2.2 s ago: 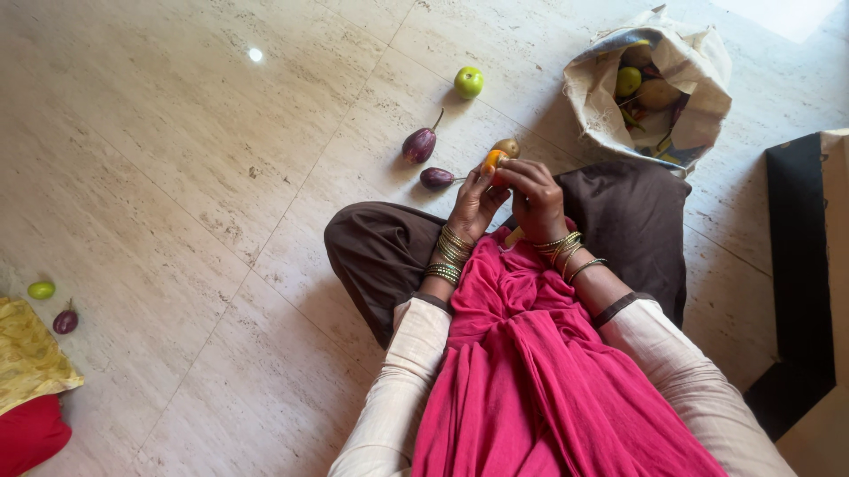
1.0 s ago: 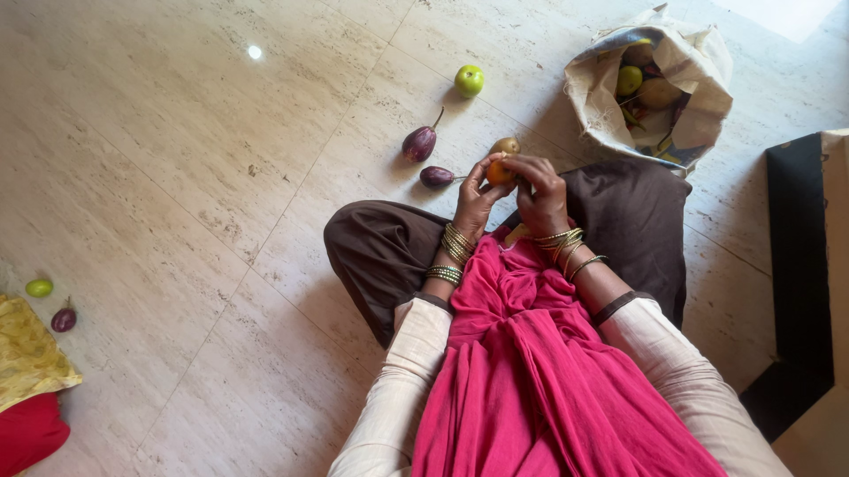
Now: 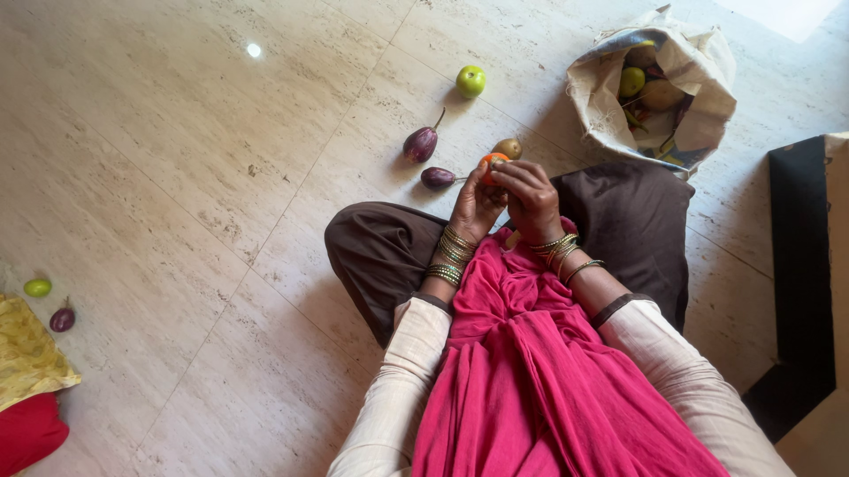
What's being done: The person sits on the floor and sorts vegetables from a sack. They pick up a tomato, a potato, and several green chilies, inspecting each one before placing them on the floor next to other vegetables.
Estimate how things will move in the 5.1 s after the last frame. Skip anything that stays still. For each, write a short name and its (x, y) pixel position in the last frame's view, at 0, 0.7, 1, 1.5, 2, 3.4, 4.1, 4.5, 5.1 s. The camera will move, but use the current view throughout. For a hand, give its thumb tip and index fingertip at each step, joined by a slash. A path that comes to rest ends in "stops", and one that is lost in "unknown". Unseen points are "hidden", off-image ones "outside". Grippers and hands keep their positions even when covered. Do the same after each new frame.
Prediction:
orange-red tomato: (494, 167) (507, 158) (504, 112) (508, 70) (499, 76) stops
large pale potato: (661, 95) (661, 95) (661, 95) (661, 95) hidden (495, 178) (501, 172) (496, 181) (500, 182)
cream cloth sack: (651, 94) (651, 94) (651, 94) (651, 94) (661, 69) (650, 106) stops
small dark patterned rag: (520, 153) (526, 146) (539, 109) (530, 84) (662, 74) (567, 167) hidden hidden hidden
left hand: (480, 164)/(497, 163) (508, 168)/(504, 155) (523, 123)/(498, 97) (510, 82)/(505, 42) (627, 70)/(628, 48) (479, 181)/(497, 166) (487, 189)/(494, 163) stops
right hand: (511, 187)/(495, 172) (537, 158)/(528, 136) (543, 116)/(536, 93) (529, 88)/(520, 69) (667, 74)/(669, 50) (587, 166)/(578, 147) (508, 202)/(495, 188) (521, 191)/(511, 178) (522, 181)/(511, 167)

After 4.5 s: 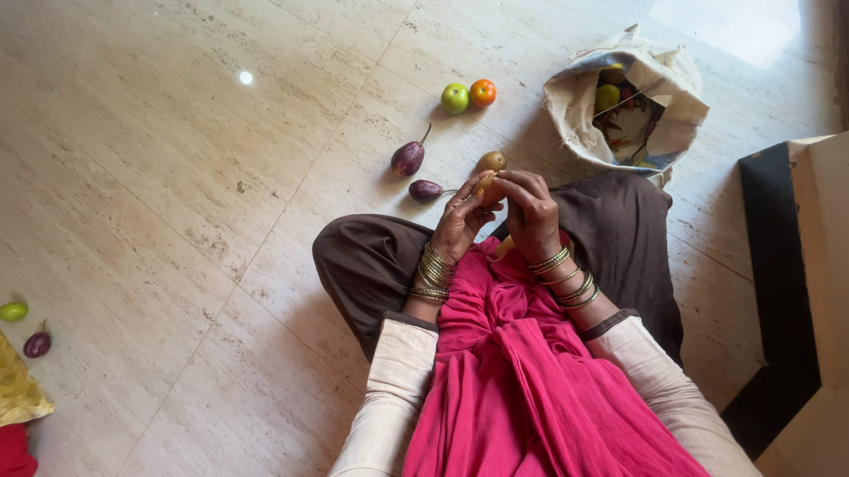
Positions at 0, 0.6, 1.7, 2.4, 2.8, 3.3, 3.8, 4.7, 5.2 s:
small dark patterned rag: hidden hidden hidden (503, 161) (503, 165) (498, 170) hidden hidden (487, 179)
left hand: (480, 192)/(487, 171) (480, 187)/(487, 171) (476, 184)/(483, 166) (475, 183)/(476, 176) (477, 183)/(480, 175) (473, 182)/(491, 179) (476, 180)/(489, 165) (470, 179)/(493, 175) (453, 174)/(483, 178)
right hand: (510, 191)/(501, 179) (511, 183)/(500, 170) (495, 194)/(479, 182) (508, 176)/(503, 166) (510, 181)/(501, 170) (509, 189)/(497, 175) (507, 186)/(497, 172) (507, 187)/(494, 176) (496, 195)/(482, 185)

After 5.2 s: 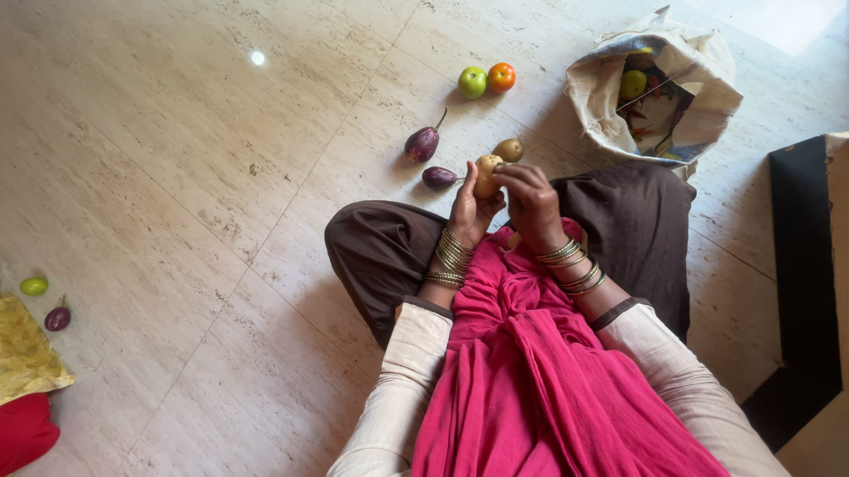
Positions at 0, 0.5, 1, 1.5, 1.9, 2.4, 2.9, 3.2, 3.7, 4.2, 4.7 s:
small dark patterned rag: (500, 168) (497, 169) hidden hidden hidden (482, 173) (486, 173) (490, 169) (498, 162) stops
left hand: (465, 163)/(496, 167) (475, 164)/(493, 172) (480, 167)/(492, 179) (466, 164)/(488, 165) (467, 169)/(479, 161) (464, 167)/(489, 162) (457, 162)/(493, 169) (472, 158)/(498, 177) (470, 160)/(499, 172) (466, 164)/(493, 178) (473, 162)/(498, 169)
right hand: (509, 185)/(496, 174) (509, 192)/(492, 181) (501, 193)/(488, 174) (507, 186)/(497, 168) (497, 208)/(473, 191) (500, 196)/(480, 182) (500, 192)/(486, 178) (510, 184)/(496, 167) stops

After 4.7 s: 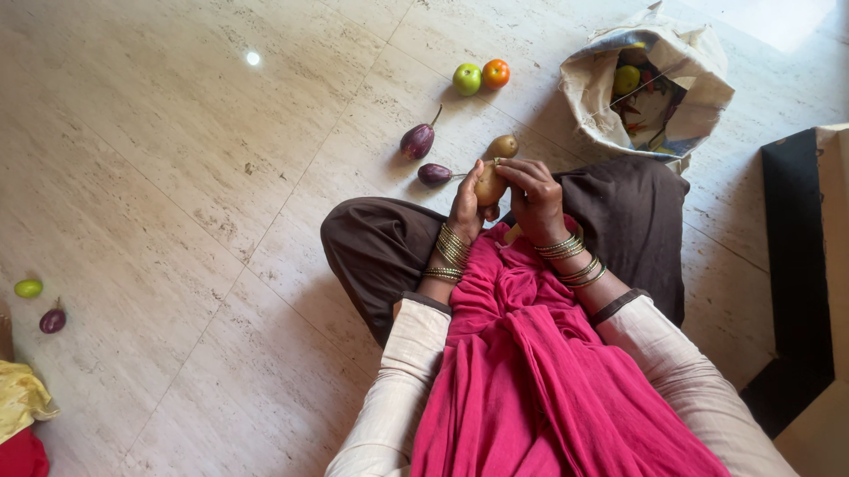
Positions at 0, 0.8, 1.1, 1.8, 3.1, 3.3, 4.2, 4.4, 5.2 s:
small dark patterned rag: (499, 163) hidden hidden (491, 170) (479, 180) (476, 181) (479, 178) stops
left hand: (473, 160)/(498, 167) (468, 161)/(496, 153) (471, 162)/(481, 157) (474, 164)/(499, 156) (458, 163)/(490, 165) (462, 165)/(492, 169) (451, 164)/(490, 171) (465, 160)/(496, 169) (461, 169)/(494, 169)
right hand: (512, 181)/(498, 169) (498, 195)/(483, 185) (507, 182)/(496, 170) (501, 191)/(487, 177) (503, 185)/(489, 173) (489, 201)/(474, 190) (492, 198)/(477, 185) (502, 185)/(489, 173) (495, 197)/(481, 182)

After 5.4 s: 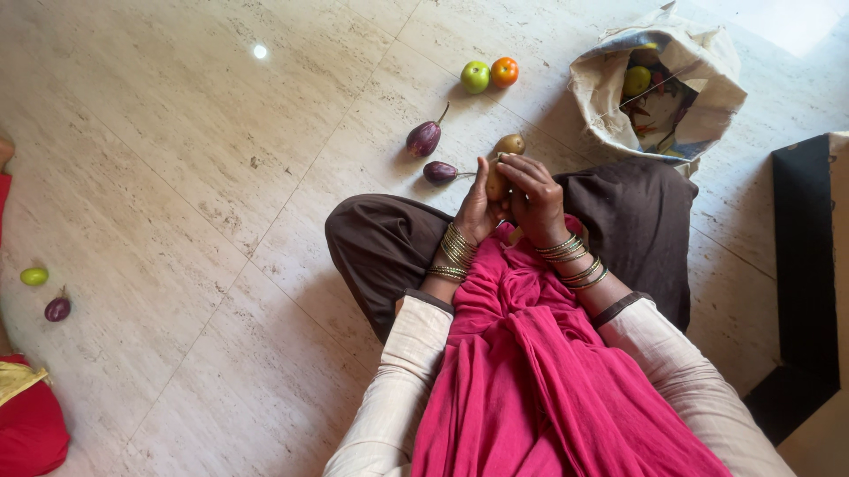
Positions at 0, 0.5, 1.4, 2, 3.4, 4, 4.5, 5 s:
large pale potato: (497, 180) (492, 181) (480, 171) hidden hidden (513, 191) stops
small brown potato: (511, 146) (511, 146) (511, 146) (511, 146) (530, 177) stops
cream cloth sack: (655, 93) (655, 93) (655, 93) (655, 93) (671, 79) (672, 62) (674, 60) (684, 82)
small dark patterned rag: (501, 159) (502, 159) (535, 152) (542, 156) (702, 104) (693, 91) (720, 79) (760, 90)
left hand: (474, 160)/(512, 163) (463, 162)/(502, 163) (496, 170)/(479, 158) (498, 198)/(503, 172) (528, 189)/(527, 174) (654, 111)/(661, 92) (653, 60)/(651, 12) (661, 25)/(671, 25)
right hand: (511, 181)/(499, 165) (510, 186)/(500, 165) (536, 157)/(536, 143) (536, 154)/(535, 141) (703, 107)/(714, 86) (696, 108)/(700, 81) (714, 102)/(735, 67) (744, 110)/(769, 77)

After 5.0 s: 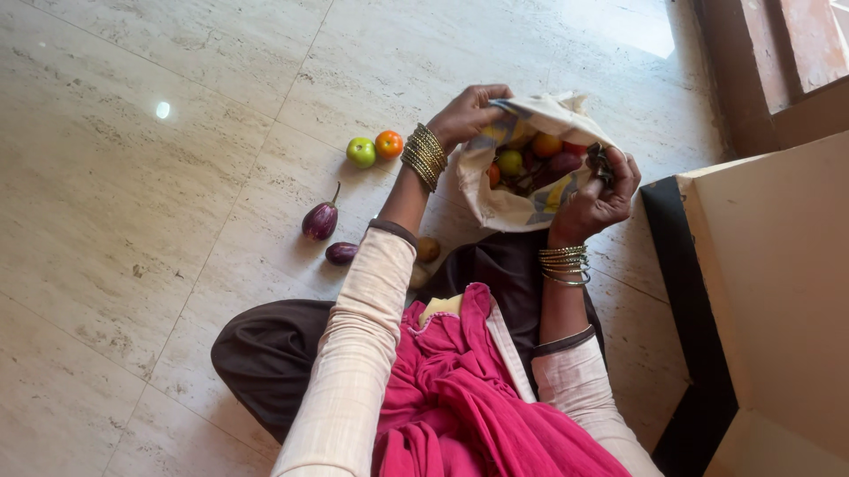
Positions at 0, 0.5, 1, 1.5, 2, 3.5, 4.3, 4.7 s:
small dark patterned rag: (600, 163) (580, 151) (567, 161) (559, 159) (500, 203) (406, 255) (404, 262) (403, 264)
green chili: hidden hidden hidden hidden (445, 190) (412, 248) (413, 236) (410, 239)
left hand: (511, 108)/(520, 107) (547, 159)/(546, 145) (515, 159)/(521, 153) (533, 168)/(529, 163) (432, 205)/(428, 201) (409, 259)/(412, 240) stops
right hand: (593, 179)/(603, 153) (579, 163)/(576, 142) (561, 159)/(557, 145) (561, 161)/(558, 142) (512, 218)/(505, 196) (423, 257)/(406, 245) (422, 264)/(407, 253) (421, 268)/(406, 256)

